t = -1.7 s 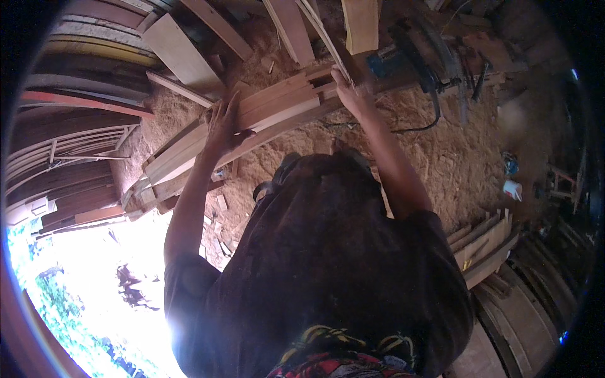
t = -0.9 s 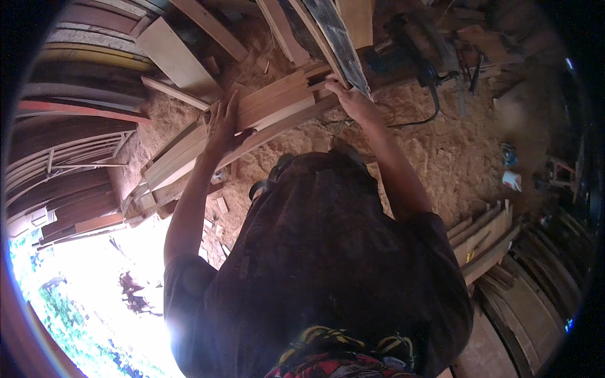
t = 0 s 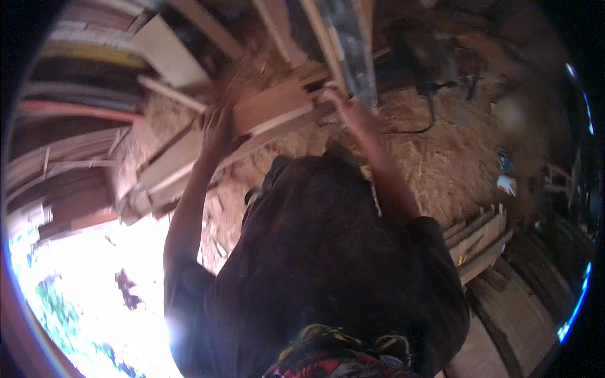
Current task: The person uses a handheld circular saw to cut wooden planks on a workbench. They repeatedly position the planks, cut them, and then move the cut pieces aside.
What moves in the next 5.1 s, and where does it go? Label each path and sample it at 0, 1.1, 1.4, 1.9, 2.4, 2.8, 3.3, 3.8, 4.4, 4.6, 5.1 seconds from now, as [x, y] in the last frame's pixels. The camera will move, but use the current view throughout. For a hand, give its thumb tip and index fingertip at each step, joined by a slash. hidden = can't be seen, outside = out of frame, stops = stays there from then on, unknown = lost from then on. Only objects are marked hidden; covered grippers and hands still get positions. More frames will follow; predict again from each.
black saw guide board with wooden strip: [342, 43] outside [450, 58] [509, 107] [507, 108] [515, 128] [496, 109] [258, 91] [235, 92] stops
left hand: [247, 136]/[231, 100] [282, 108]/[306, 77] [287, 102]/[308, 79] [281, 119]/[269, 81] [281, 119]/[292, 96] [280, 118]/[285, 90] [246, 137]/[230, 103] [162, 132]/[178, 130] [186, 137]/[181, 130] [184, 137]/[179, 128] [186, 132]/[177, 123]
right hand: [327, 90]/[325, 90] [359, 62]/[356, 58] [386, 74]/[368, 69] [448, 97]/[439, 84] [457, 110]/[444, 98] [463, 113]/[444, 98] [450, 119]/[423, 112] [271, 145]/[274, 163] [252, 133]/[258, 145] [251, 131]/[257, 148] [251, 130]/[257, 150]

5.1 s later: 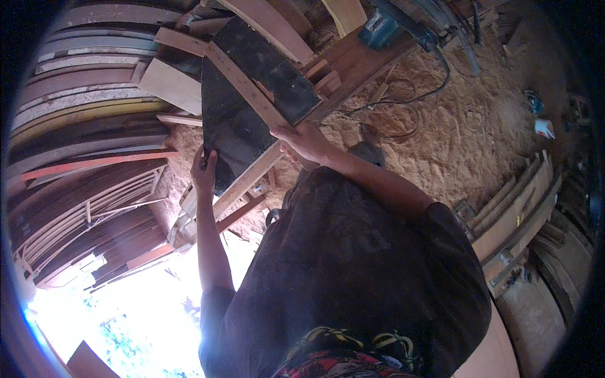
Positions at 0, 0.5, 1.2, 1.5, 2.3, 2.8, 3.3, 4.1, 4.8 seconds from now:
black saw guide board with wooden strip: [248, 97] [250, 98] [250, 101] [249, 100] [246, 97] [255, 98] stops
teal circular saw: [405, 23] [405, 23] [405, 23] [405, 23] [405, 23] [405, 23] [398, 16] [415, 67] [329, 145]
left hand: [214, 151]/[204, 145] [214, 152]/[207, 147] [214, 156]/[207, 151] [214, 151]/[206, 147] [212, 142]/[208, 148] [217, 143]/[211, 151] [223, 135]/[217, 145] [223, 135]/[214, 143] [223, 129]/[212, 138]
right hand: [273, 132]/[285, 149] [272, 133]/[284, 147] [273, 137]/[283, 148] [273, 134]/[279, 141] [268, 134]/[276, 139] [375, 38]/[392, 16] [389, 19]/[395, 14] [431, 60]/[428, 54] [320, 162]/[325, 136]

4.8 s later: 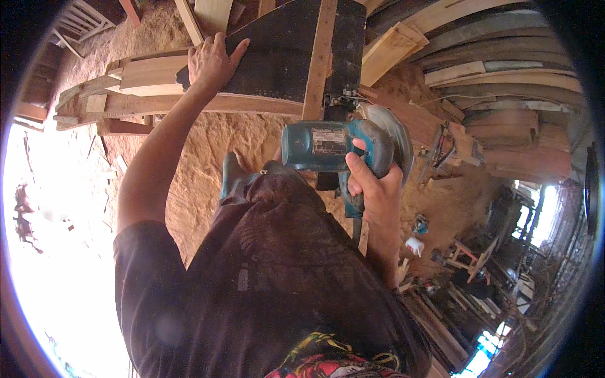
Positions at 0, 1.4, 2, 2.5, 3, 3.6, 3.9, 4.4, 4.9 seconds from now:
black saw guide board with wooden strip: [295, 59] [290, 50] [283, 54] [291, 59] [291, 61] [294, 56] [296, 53] stops
teal circular saw: [364, 151] [363, 101] [367, 68] [396, 33] [430, 104] [410, 114] [413, 113] [410, 115] [412, 120]
left hand: [248, 44]/[221, 38] [250, 48]/[225, 44] [245, 48]/[222, 44] [240, 46]/[216, 42] [235, 49]/[211, 44] [243, 50]/[219, 49] [247, 46]/[224, 44] [255, 43]/[235, 42] [258, 45]/[238, 41]
right hand: [351, 156]/[358, 142] [361, 93]/[369, 95] [363, 47]/[369, 56] [405, 21]/[406, 25] [428, 98]/[432, 96] [409, 111]/[420, 111] [403, 104]/[417, 107] [404, 104]/[416, 102] [320, 102]/[312, 115]

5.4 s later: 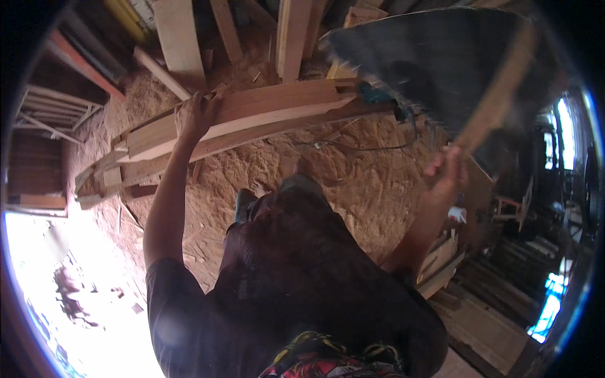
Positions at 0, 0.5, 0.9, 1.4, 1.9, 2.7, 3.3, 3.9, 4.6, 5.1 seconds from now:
black saw guide board with wooden strip: [458, 80] [539, 169] [521, 134] [514, 124] [508, 110] [499, 67] [478, 49] [486, 121] [486, 120] [486, 104]
pair of reddish tenoned planks: [236, 111] [238, 110] [233, 116] [231, 117] [233, 123] [234, 132] [203, 99] [249, 29] [273, 61] [293, 37]
left hand: [219, 94]/[207, 92] [213, 98]/[202, 99] [201, 103]/[193, 104] [192, 112]/[183, 105] [202, 132]/[185, 105] [182, 161]/[175, 131] [119, 134]/[109, 88] [217, 31]/[232, 15] [287, 75]/[286, 73] [301, 47]/[310, 39]
right hand: [454, 149]/[443, 150] [506, 191]/[498, 187] [497, 158]/[488, 155] [495, 149]/[489, 146] [494, 136]/[485, 134] [482, 99]/[473, 100] [471, 65]/[463, 68] [469, 143]/[470, 145] [486, 147]/[480, 152] [479, 131]/[473, 136]

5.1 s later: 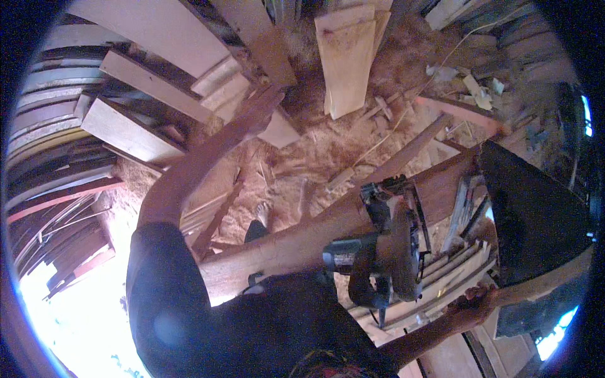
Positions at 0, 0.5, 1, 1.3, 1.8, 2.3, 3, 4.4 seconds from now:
black saw guide board with wooden strip: [534, 236] [535, 224] [521, 244] [514, 232] [519, 230] [493, 192] [475, 169] [484, 162]
pair of yellowish tenoned planks: [348, 61] [348, 61] [354, 66] [353, 70] [330, 70] [321, 109] [340, 130] [365, 154]
left hand: [267, 109]/[276, 91] [270, 79]/[261, 43] [336, 31]/[333, 9] [342, 19]/outside [309, 45]/[307, 18] [307, 121]/[302, 88] [342, 162]/[329, 133] [339, 174]/[357, 173]
right hand: [495, 290]/[488, 285] [499, 276]/[488, 276] [488, 286]/[485, 283] [488, 281]/[482, 278] [486, 280]/[480, 278] [474, 235]/[465, 233] [462, 218]/[464, 221] [397, 184]/[392, 158]

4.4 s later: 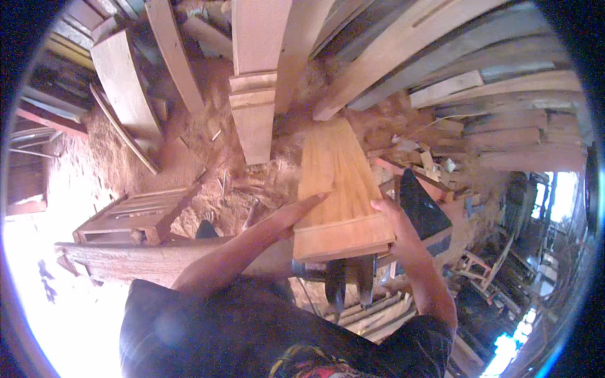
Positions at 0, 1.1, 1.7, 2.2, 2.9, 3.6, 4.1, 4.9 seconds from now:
pair of yellowish tenoned planks: [338, 187] [151, 323] [152, 294] [164, 281] [168, 318] [140, 288] [138, 273] [188, 293]
left hand: [324, 194]/[329, 200] [148, 333]/[145, 302] [157, 317]/[130, 297] [191, 310]/[144, 293] [186, 324]/[159, 293] [131, 254]/[119, 243] [143, 257]/[134, 231] [176, 286]/[160, 267]
right hand: [376, 205]/[369, 191] [192, 370]/[189, 340] [198, 300]/[189, 281] [211, 273]/[202, 269] [147, 302]/[132, 267] [164, 296]/[144, 269] [178, 302]/[172, 265] [317, 299]/[309, 273]

